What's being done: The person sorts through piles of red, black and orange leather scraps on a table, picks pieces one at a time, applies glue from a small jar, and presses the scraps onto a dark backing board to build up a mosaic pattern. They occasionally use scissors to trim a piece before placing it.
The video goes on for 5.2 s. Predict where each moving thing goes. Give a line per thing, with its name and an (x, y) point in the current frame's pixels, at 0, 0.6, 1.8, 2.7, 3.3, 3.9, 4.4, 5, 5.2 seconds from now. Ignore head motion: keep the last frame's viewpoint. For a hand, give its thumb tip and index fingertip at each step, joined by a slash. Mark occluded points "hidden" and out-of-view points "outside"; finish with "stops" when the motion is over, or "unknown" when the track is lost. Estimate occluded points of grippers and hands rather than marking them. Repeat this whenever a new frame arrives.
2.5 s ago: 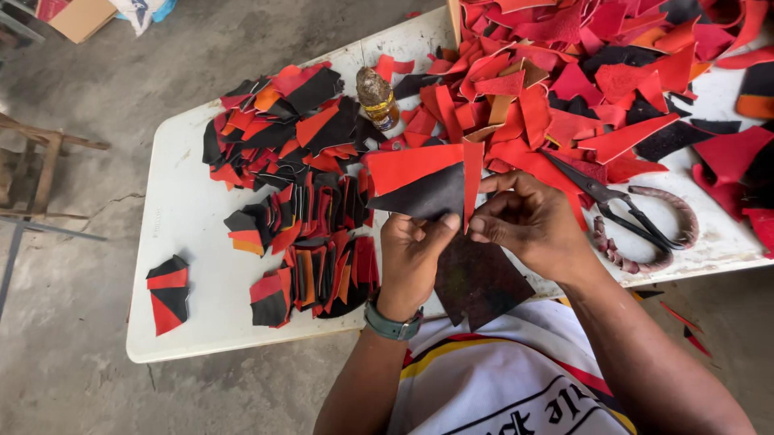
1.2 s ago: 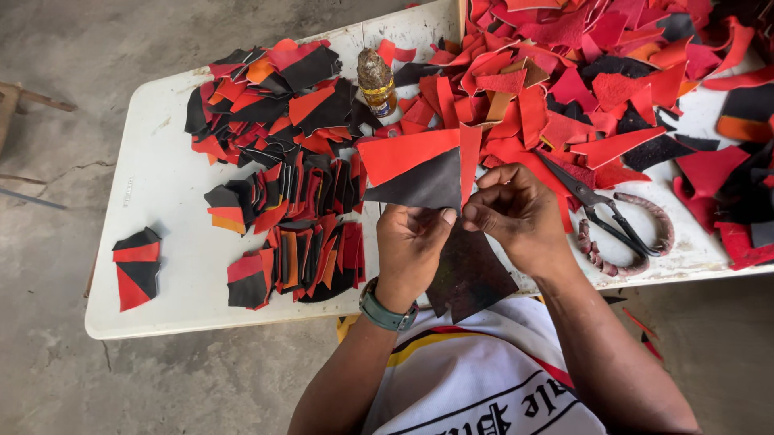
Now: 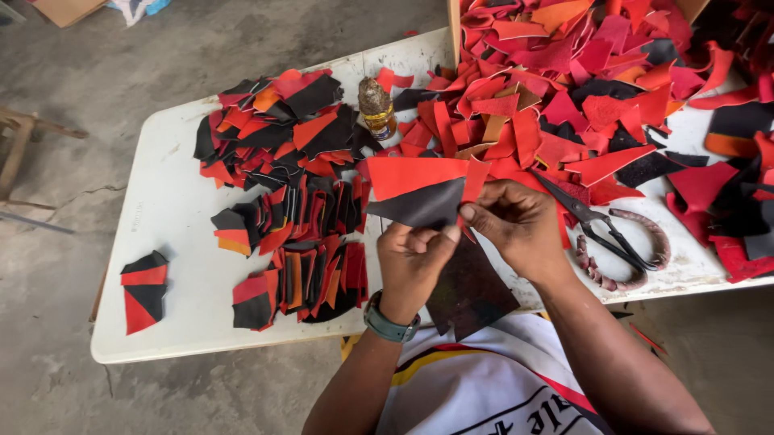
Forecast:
red and black leather patchwork piece: (423, 191) (404, 205) (423, 256) (427, 258) (427, 257) (426, 258) (427, 260) (426, 247) (430, 244)
left hand: (450, 229)/(442, 203) (440, 215)/(436, 206) (427, 271)/(422, 244) (423, 271)/(421, 245) (424, 270)/(419, 232) (426, 273)/(415, 232) (425, 272)/(415, 232) (413, 242)/(404, 223) (415, 238)/(404, 216)
right hand: (469, 211)/(471, 203) (457, 203)/(454, 211) (431, 299)/(437, 256) (436, 320)/(445, 270) (441, 292)/(441, 249) (443, 285)/(440, 248) (441, 293)/(437, 249) (494, 235)/(493, 241) (497, 226)/(491, 238)

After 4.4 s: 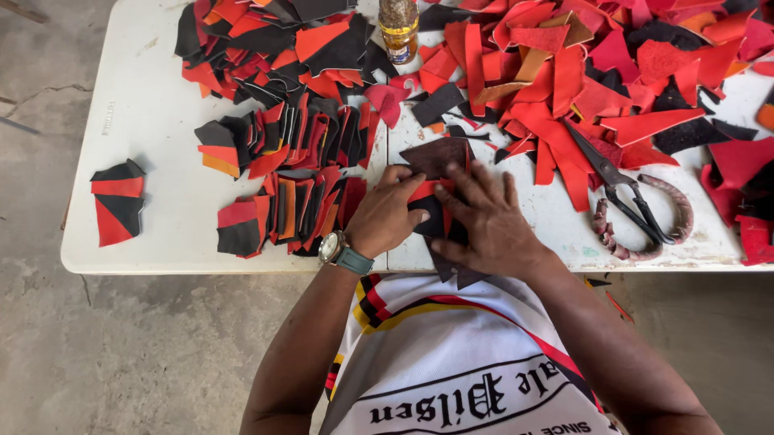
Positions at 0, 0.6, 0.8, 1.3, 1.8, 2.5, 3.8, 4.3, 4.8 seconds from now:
red and black leather patchwork piece: (431, 205) (436, 190) (440, 187) (441, 188) (450, 222) (475, 226) (460, 141) (445, 198) (456, 204)
left hand: (426, 218)/(421, 173) (423, 182)/(415, 160) (425, 178)/(416, 153) (432, 180)/(419, 160) (444, 204)/(443, 212) (472, 200)/(460, 203) (481, 182)/(477, 158) (417, 233)/(396, 193) (458, 247)/(445, 202)
right hand: (441, 241)/(444, 194) (508, 187)/(504, 193) (513, 178)/(503, 190) (520, 181)/(507, 201) (491, 191)/(490, 157) (481, 208)/(477, 196) (487, 180)/(487, 166) (487, 215)/(482, 193) (487, 211)/(497, 176)

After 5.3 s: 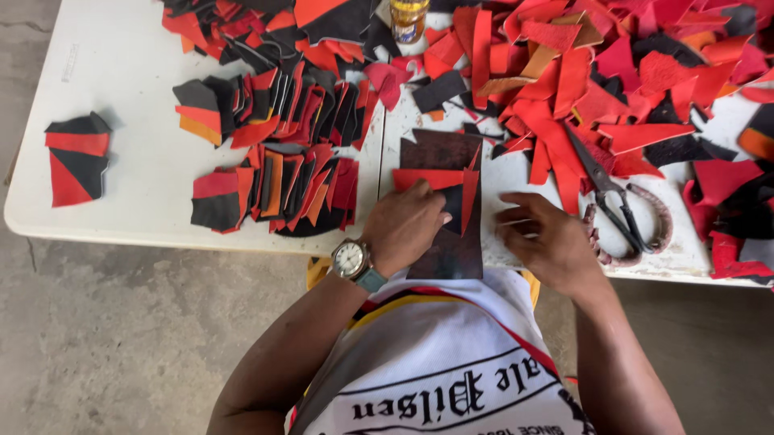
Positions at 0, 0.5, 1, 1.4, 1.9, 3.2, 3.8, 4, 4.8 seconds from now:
red and black leather patchwork piece: (445, 196) (444, 177) (481, 132) (487, 122) (491, 127) (479, 158) (477, 183) (440, 211) (435, 211)
scissors with wrapped handles: (610, 193) (609, 198) (603, 189) (544, 198) (537, 209) (526, 214) (539, 199) (597, 187) (590, 183)
left hand: (447, 229)/(441, 200) (452, 162)/(449, 130) (493, 101)/(485, 56) (502, 96)/(488, 56) (501, 99)/(487, 62) (495, 139)/(495, 111) (487, 171)/(487, 144) (446, 202)/(463, 178) (443, 180)/(455, 171)
right hand: (508, 232)/(509, 198) (605, 231)/(641, 214) (567, 217)/(554, 221) (500, 226)/(511, 228) (498, 219)/(505, 227) (491, 219)/(498, 229) (521, 211)/(518, 225) (586, 206)/(591, 204) (564, 196)/(583, 183)

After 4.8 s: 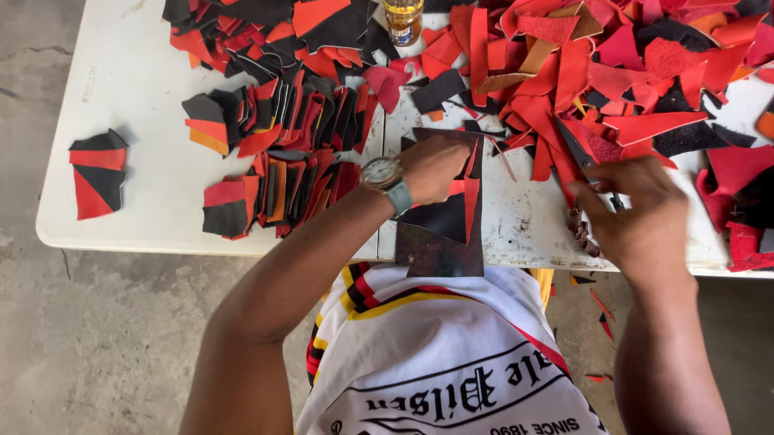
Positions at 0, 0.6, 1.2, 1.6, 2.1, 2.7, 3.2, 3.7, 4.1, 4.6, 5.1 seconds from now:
red and black leather patchwork piece: (443, 210) (435, 213) (439, 207) (442, 206) (441, 204) (449, 205) (444, 206) (377, 158) (353, 183) (439, 202) (438, 196)
scissors with wrapped handles: (593, 175) (594, 177) (594, 177) (594, 177) (594, 177) (594, 177) (594, 177) (594, 177) (594, 177) (604, 184) (615, 171)
left hand: (449, 178)/(460, 169) (432, 205)/(435, 184) (443, 197)/(446, 178) (443, 198)/(446, 178) (444, 198)/(444, 177) (451, 195)/(449, 173) (446, 197)/(443, 174) (377, 147)/(384, 117) (354, 170)/(358, 148) (446, 195)/(445, 176) (444, 189)/(443, 169)
right hand: (571, 189)/(591, 175) (485, 151)/(491, 129) (530, 110)/(534, 84) (479, 130)/(477, 120) (493, 175)/(505, 163) (599, 200)/(588, 178) (616, 307)/(610, 285) (571, 261)/(574, 252) (496, 263)/(496, 246) (582, 230)/(596, 244) (642, 191)/(651, 174)

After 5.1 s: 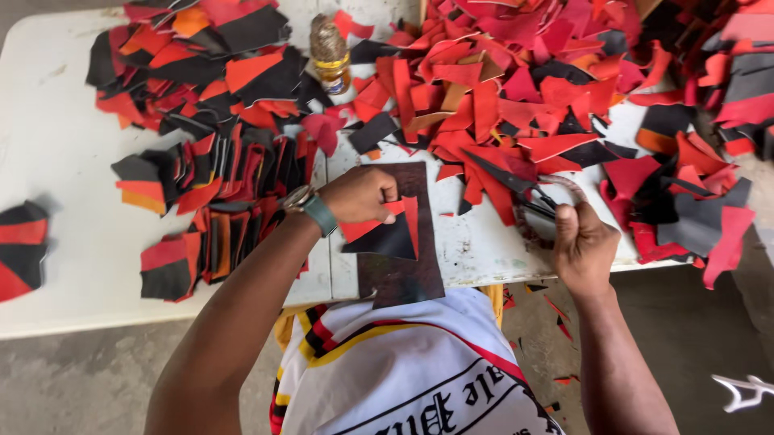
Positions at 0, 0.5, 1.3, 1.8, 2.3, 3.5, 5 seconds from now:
scissors with wrapped handles: (527, 193) (536, 193) (623, 181) (602, 184) (607, 196) stops
handful of mostly red leather scraps: hidden hidden hidden hidden hidden (583, 67) (544, 94)
left hand: (390, 222)/(386, 204) (384, 227)/(380, 209) (388, 224)/(385, 206) (389, 225)/(387, 208) (387, 218)/(381, 205) (385, 224)/(377, 207) (407, 164)/(410, 74)
right hand: (557, 206)/(562, 191) (554, 224)/(553, 192) (611, 222)/(633, 202) (604, 195)/(622, 202) (441, 120)/(450, 73) (574, 79)/(577, 51) (440, 167)/(473, 88)

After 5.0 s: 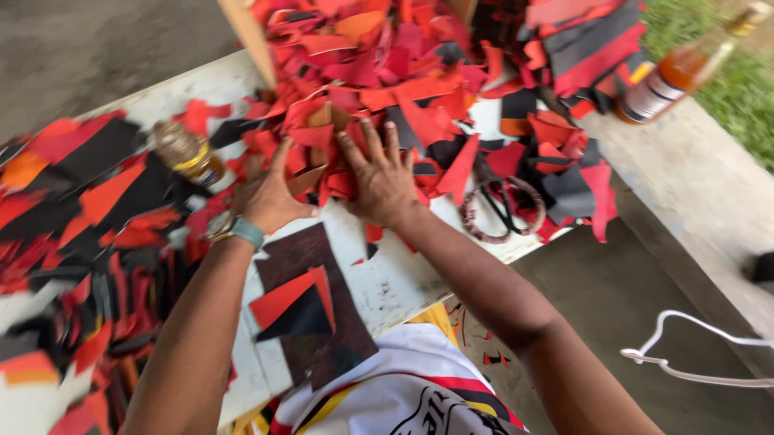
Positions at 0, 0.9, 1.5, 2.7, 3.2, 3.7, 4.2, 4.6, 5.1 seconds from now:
red and black leather patchwork piece: (296, 306) (296, 306) (296, 306) (296, 306) (296, 306) (309, 305) (314, 302) (304, 307) (318, 303)
small black leather scrap: hidden hidden hidden (346, 124) (357, 224) (360, 278) (353, 285) (352, 287) (374, 268)
long tan leather strip: (307, 181) (302, 50) (311, 105) (318, 194) stops
handful of mostly red leather scraps: (405, 115) (393, 76) (430, 117) (427, 124) stops
left hand: (313, 216)/(281, 134) (295, 79)/(280, 62) (298, 112)/(283, 95) (324, 128)/(328, 123) (338, 217)/(342, 208) (311, 307)/(308, 284) (317, 321)/(320, 288) (280, 276)/(283, 258) (305, 308)/(299, 276)
right hand: (343, 208)/(341, 130) (406, 75)/(412, 70) (407, 97)/(420, 67) (402, 185)/(406, 170) (373, 234)/(372, 222) (372, 290)/(370, 262) (364, 295)/(362, 265) (362, 295)/(361, 268) (389, 280)/(383, 251)

